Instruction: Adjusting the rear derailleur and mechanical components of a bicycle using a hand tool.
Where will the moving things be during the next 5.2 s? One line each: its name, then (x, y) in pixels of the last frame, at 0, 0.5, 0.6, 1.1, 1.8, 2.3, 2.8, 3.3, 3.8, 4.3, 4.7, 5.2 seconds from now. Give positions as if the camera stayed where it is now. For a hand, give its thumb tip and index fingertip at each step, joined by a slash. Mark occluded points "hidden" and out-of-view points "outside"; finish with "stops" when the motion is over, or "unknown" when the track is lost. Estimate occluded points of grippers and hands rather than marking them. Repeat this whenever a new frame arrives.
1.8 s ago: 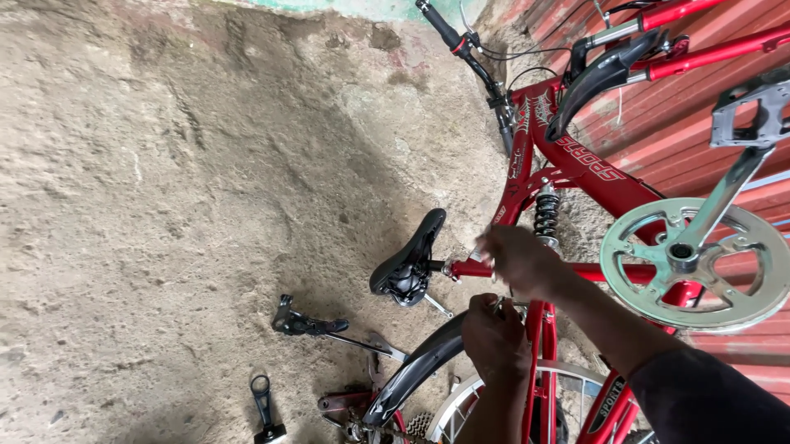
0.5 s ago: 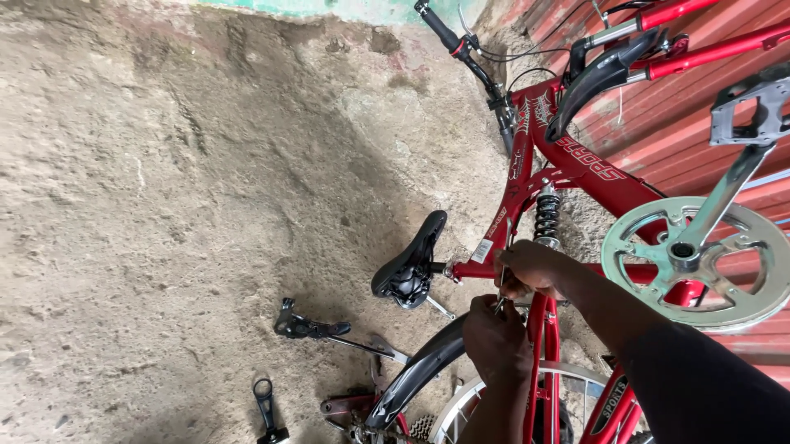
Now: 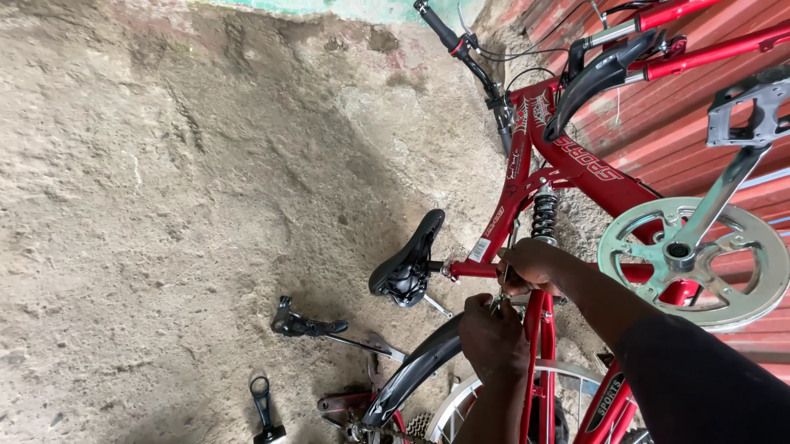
small silver wrench: (507, 264) (472, 273) (470, 276) (501, 261) (499, 259) (499, 253) (496, 248) (505, 251) stops
left hand: (506, 303)/(490, 303) (502, 311)/(503, 317) (498, 306)/(503, 316) (504, 299)/(494, 306) (500, 300)/(488, 304) (496, 296)/(483, 297) (496, 300)/(484, 301) (501, 314)/(490, 304) (496, 313)/(488, 302) (502, 314)/(495, 319) (498, 315)/(501, 322) (509, 313)/(504, 314)
right hand: (501, 250)/(503, 273) (467, 285)/(493, 300) (464, 284)/(491, 299) (493, 251)/(497, 276) (491, 256)/(495, 284) (494, 249)/(492, 276) (498, 246)/(490, 270) (498, 245)/(498, 273) (500, 247)/(497, 271) (495, 252)/(498, 276) stops

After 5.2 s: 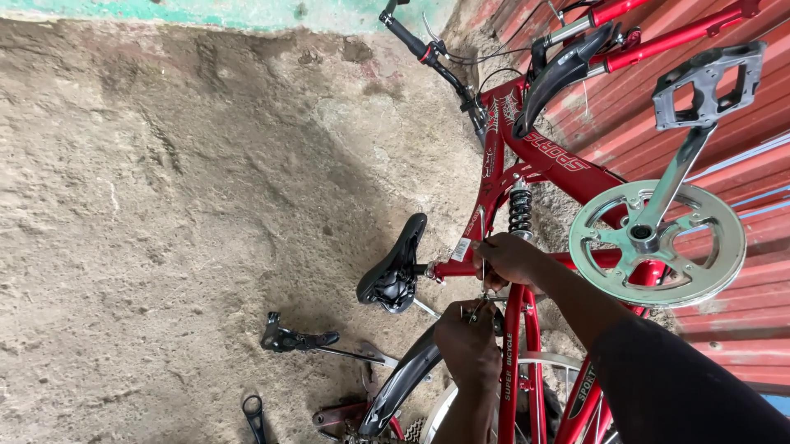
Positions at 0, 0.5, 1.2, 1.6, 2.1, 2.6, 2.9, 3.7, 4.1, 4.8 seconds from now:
small silver wrench: (483, 249) (483, 251) (493, 283) (491, 287) (492, 286) (479, 274) (485, 252) (482, 263) (475, 253) (481, 266)
left hand: (490, 305)/(486, 306) (483, 306)/(487, 311) (469, 304)/(478, 300) (476, 293)/(477, 304) (468, 296)/(472, 301) (453, 300)/(459, 310) (451, 303)/(469, 305) (461, 299)/(454, 313) (462, 300)/(457, 314) (464, 301)/(463, 311)
right hand: (475, 242)/(481, 270) (474, 261)/(471, 268) (496, 286)/(480, 297) (498, 289)/(480, 293) (484, 294)/(475, 297) (475, 285)/(469, 283) (486, 240)/(478, 249) (476, 260)/(480, 273) (473, 253)/(476, 268) (476, 250)/(476, 265)

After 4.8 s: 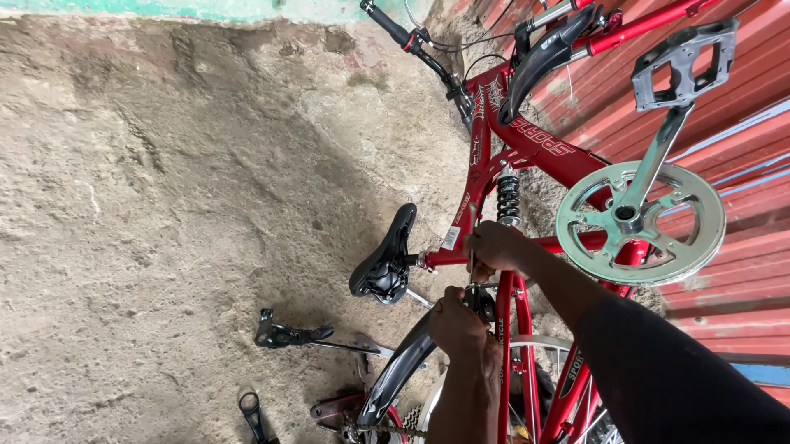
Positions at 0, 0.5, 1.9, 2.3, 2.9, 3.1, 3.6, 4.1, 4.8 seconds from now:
small silver wrench: (473, 255) (458, 242) (462, 242) (472, 245) (478, 246) (483, 212) (472, 270) (475, 278) (469, 269)
right hand: (467, 240)/(468, 255) (454, 239)/(461, 258) (456, 240)/(466, 262) (467, 239)/(471, 260) (476, 232)/(480, 245) (476, 212)/(484, 238) (487, 281)/(464, 274) (486, 292)/(473, 284) (481, 271)/(464, 267)

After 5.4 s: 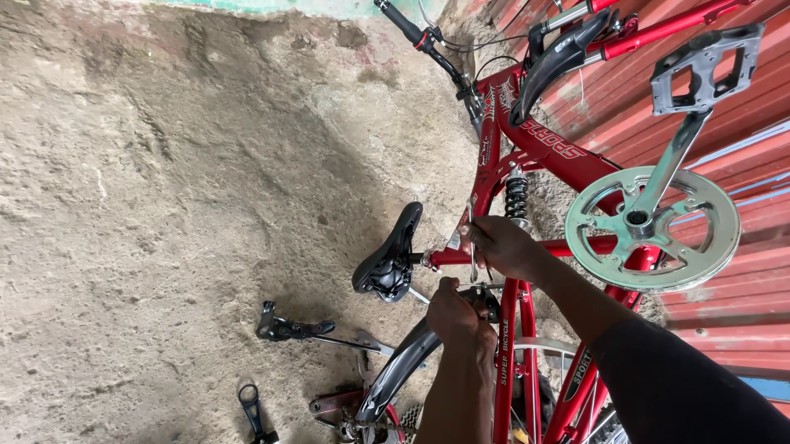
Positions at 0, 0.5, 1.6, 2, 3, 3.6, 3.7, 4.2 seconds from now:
small silver wrench: (473, 243) (478, 245) (460, 243) (466, 249) (475, 243) (452, 267) (451, 276) (476, 239)
right hand: (466, 227)/(467, 250) (471, 230)/(475, 248) (449, 239)/(465, 257) (448, 227)/(463, 252) (468, 231)/(474, 256) (428, 264)/(453, 281) (427, 274)/(450, 287) (466, 214)/(474, 246)

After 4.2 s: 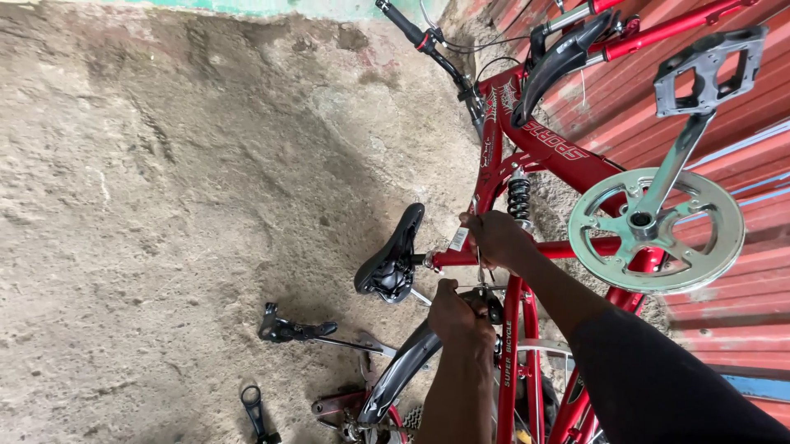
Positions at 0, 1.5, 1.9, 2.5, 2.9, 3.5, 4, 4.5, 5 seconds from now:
small silver wrench: (478, 242) (477, 217) (473, 234) (476, 243) (480, 247) (473, 247) (478, 244) (465, 241) (431, 298)
left hand: (451, 284)/(445, 297) (459, 273)/(459, 290) (480, 286)/(473, 305) (483, 292)/(481, 300) (483, 290)/(473, 287) (488, 291)/(486, 298) (487, 291)/(485, 296) (483, 292)/(490, 298) (490, 306)/(484, 322)
right hand: (468, 217)/(476, 249) (461, 193)/(465, 223) (459, 194)/(455, 227) (473, 203)/(465, 222) (478, 222)/(478, 224) (463, 209)/(465, 231) (469, 210)/(471, 232) (453, 213)/(461, 246) (412, 299)/(436, 314)

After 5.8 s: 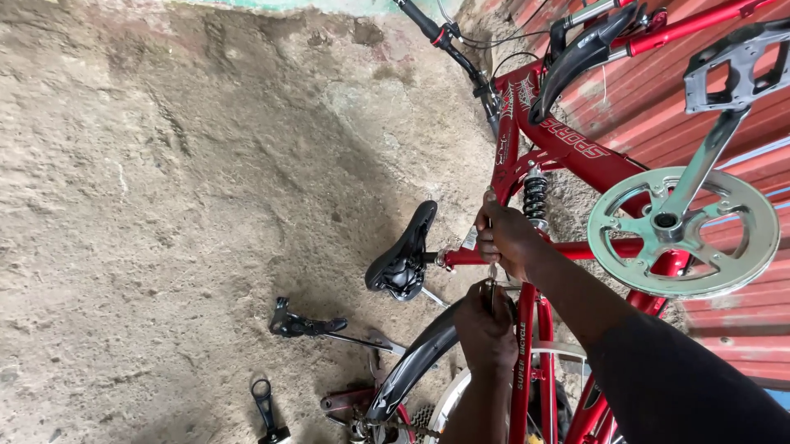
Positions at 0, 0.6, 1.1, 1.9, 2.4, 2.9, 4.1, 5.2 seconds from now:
small silver wrench: (491, 237) (492, 245) (499, 251) (480, 239) (441, 299) (500, 218) (486, 258) (447, 283)
left hand: (500, 290)/(502, 299) (499, 292)/(500, 299) (500, 291)/(501, 296) (491, 291)/(499, 290) (494, 297)/(500, 306) (496, 290)/(491, 286) (492, 284)/(494, 297) (493, 293)/(495, 296)
right hand: (492, 191)/(485, 227) (496, 208)/(489, 232) (500, 230)/(500, 233) (471, 208)/(468, 236) (416, 302)/(432, 315) (504, 181)/(494, 214) (487, 223)/(480, 233) (429, 277)/(437, 290)

